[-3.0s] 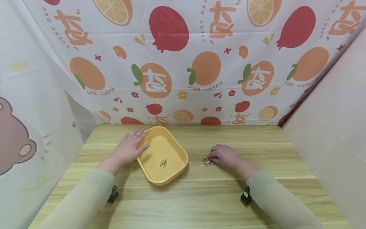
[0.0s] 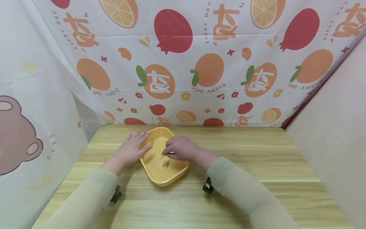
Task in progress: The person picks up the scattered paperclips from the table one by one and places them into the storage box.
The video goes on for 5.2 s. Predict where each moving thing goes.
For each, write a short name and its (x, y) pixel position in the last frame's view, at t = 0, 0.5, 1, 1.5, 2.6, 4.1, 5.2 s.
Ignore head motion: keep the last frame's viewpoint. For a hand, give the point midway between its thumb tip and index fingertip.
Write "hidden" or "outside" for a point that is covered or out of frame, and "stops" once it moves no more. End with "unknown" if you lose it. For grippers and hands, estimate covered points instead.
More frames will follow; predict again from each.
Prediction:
red paperclip: (162, 157) (163, 163) stops
right hand: (154, 157) (155, 163) (155, 166) (156, 162) (184, 151) (204, 165) (204, 163)

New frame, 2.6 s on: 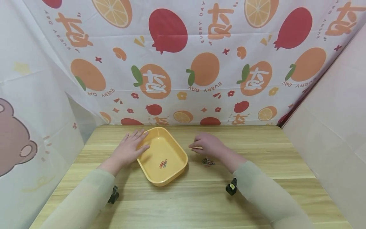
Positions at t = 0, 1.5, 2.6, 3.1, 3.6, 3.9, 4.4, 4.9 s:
right hand: (181, 150) (202, 164) (201, 162) stops

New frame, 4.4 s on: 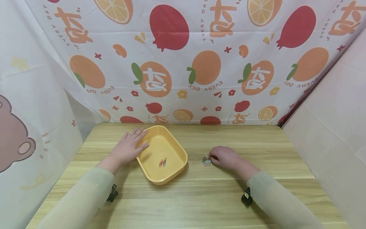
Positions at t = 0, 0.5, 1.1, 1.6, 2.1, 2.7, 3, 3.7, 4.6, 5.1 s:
orange-red paperclip: hidden hidden hidden (208, 156) (205, 150) (194, 144) (180, 145) (162, 159) (162, 162) (163, 163)
right hand: (200, 159) (200, 160) (199, 159) (200, 156) (198, 149) (186, 144) (171, 145) (154, 159) (150, 162) (153, 155)

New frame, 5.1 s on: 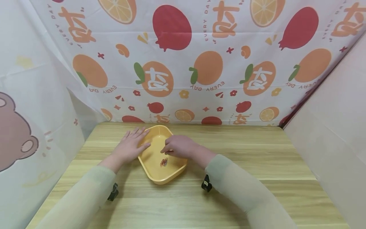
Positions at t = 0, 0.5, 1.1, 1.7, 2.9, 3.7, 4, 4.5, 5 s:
right hand: (154, 155) (172, 148) (198, 155) (197, 156) (198, 156) (200, 156) stops

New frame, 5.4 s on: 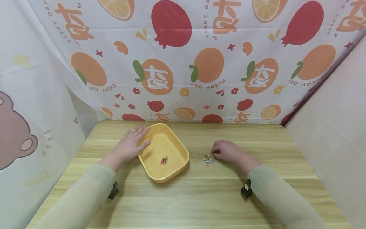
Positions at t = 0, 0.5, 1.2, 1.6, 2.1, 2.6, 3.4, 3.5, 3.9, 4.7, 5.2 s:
white paperclip: (209, 155) (209, 154) (204, 146) (196, 142) (178, 143) (165, 152) (163, 161) stops
right hand: (202, 156) (202, 152) (195, 145) (187, 142) (169, 144) (156, 152) (153, 161) (153, 161) (152, 159) (164, 146) (192, 151)

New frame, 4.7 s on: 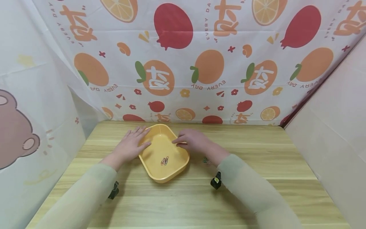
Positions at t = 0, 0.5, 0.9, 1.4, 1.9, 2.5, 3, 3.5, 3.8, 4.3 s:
green paperclip: hidden hidden hidden (212, 160) (211, 160) (211, 160) (211, 158) (208, 152) (204, 149) (189, 145)
right hand: (165, 146) (192, 151) (206, 159) (203, 162) (202, 163) (202, 161) (202, 159) (200, 152) (196, 149) (180, 146)

